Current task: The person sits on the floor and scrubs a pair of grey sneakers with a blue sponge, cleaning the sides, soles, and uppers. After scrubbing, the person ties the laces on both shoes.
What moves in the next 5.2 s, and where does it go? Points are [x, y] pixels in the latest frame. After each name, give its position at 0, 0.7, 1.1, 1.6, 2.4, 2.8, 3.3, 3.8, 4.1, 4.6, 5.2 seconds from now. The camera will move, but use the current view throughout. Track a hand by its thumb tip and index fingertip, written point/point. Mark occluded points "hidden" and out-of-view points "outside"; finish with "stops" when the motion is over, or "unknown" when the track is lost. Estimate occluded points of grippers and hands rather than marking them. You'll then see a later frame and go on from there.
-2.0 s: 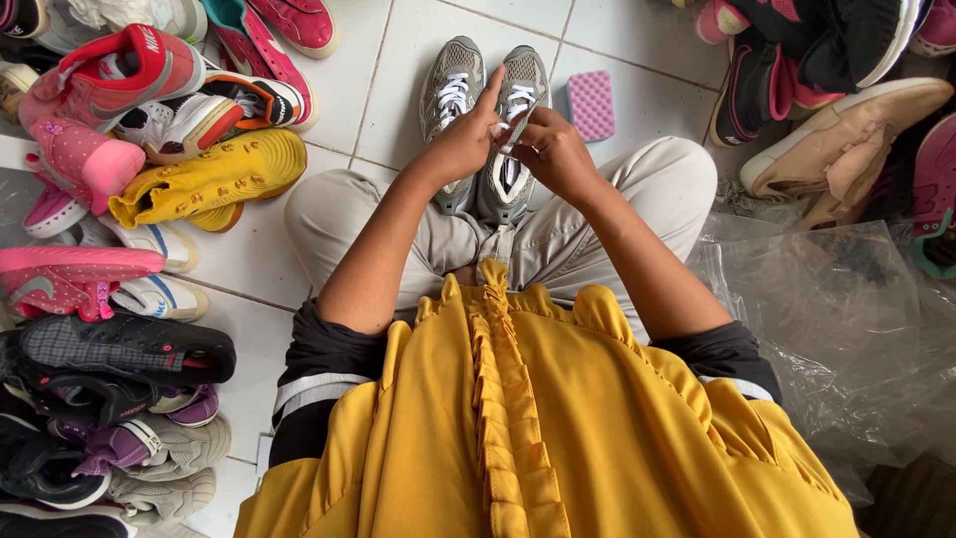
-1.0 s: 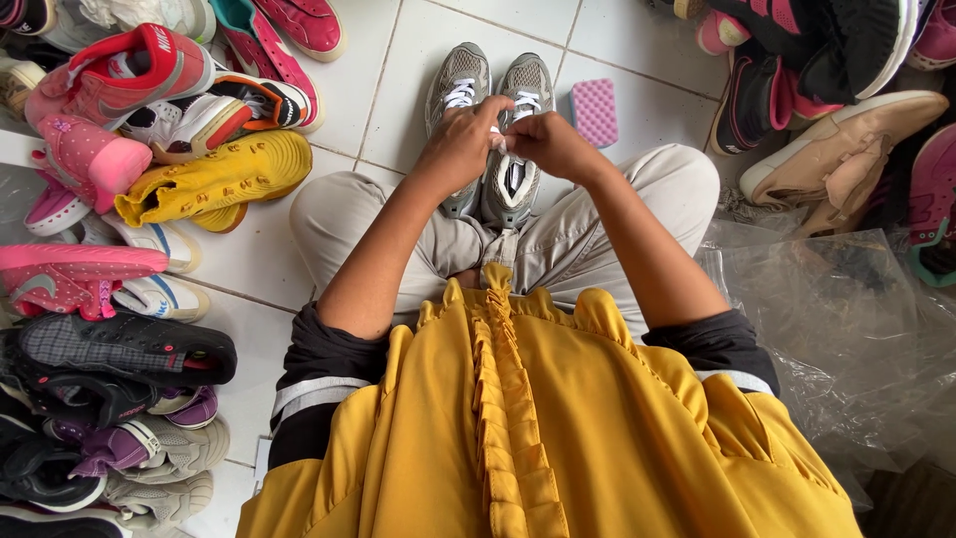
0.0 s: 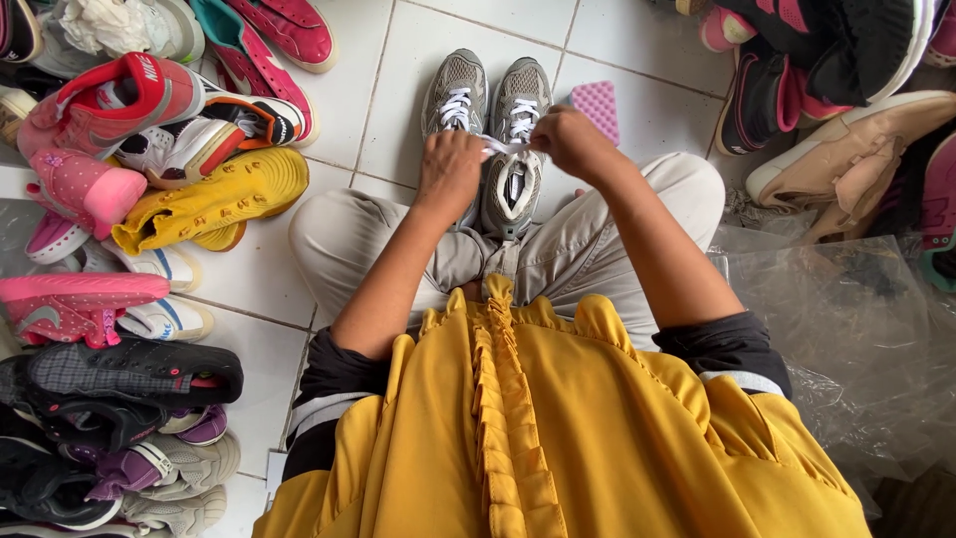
left hand: [487, 154]/[477, 154] [418, 159]/[418, 169] [433, 133]/[443, 140] [401, 140]/[413, 144] [473, 117]/[483, 124] [480, 142]/[484, 145] [463, 142]/[471, 149] [479, 152]/[479, 151] [486, 140]/[481, 155] [481, 134]/[474, 154] [480, 141]/[455, 109]
right hand: [534, 150]/[535, 145] [583, 141]/[578, 120] [511, 152]/[517, 149] [522, 143]/[530, 142] [474, 137]/[478, 135] [478, 129]/[480, 138] [523, 145]/[530, 144] [460, 130]/[481, 143] [432, 122]/[457, 134] [496, 126]/[482, 109] [490, 131]/[485, 131]

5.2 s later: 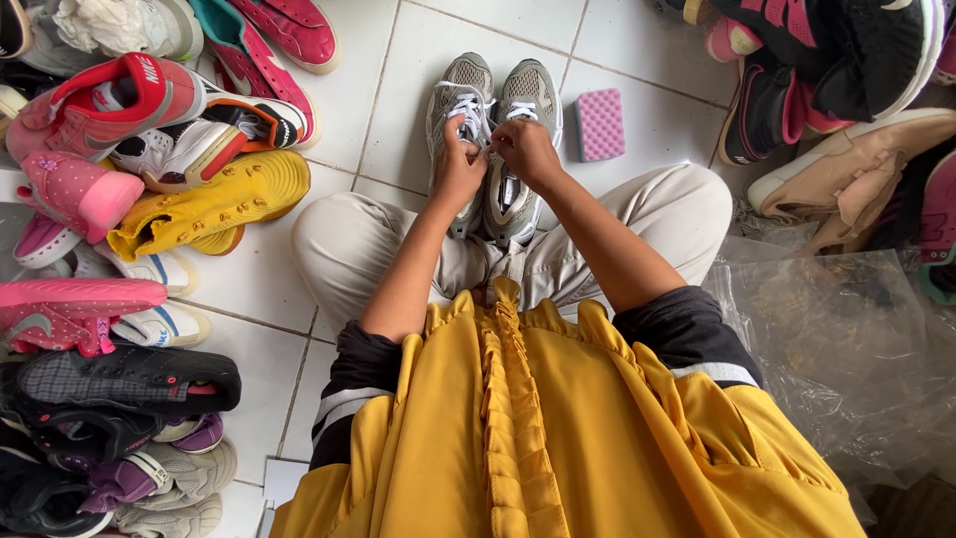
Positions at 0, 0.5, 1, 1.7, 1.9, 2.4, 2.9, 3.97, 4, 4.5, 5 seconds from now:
left hand: [486, 152]/[461, 118] [483, 150]/[478, 131] [495, 154]/[486, 147] [480, 160]/[485, 171] [477, 167]/[477, 185] [484, 191]/[477, 202] [493, 174]/[479, 180] [491, 152]/[497, 147] [494, 153]/[497, 148] [498, 157]/[504, 152] [482, 142]/[472, 121]
right hand: [496, 141]/[491, 140] [490, 147]/[489, 146] [498, 145]/[490, 147] [494, 146]/[493, 143] [509, 136]/[500, 138] [509, 135]/[512, 143] [505, 138]/[513, 135] [508, 133]/[517, 131] [509, 132]/[518, 131] [505, 147]/[516, 146] [528, 150]/[547, 138]

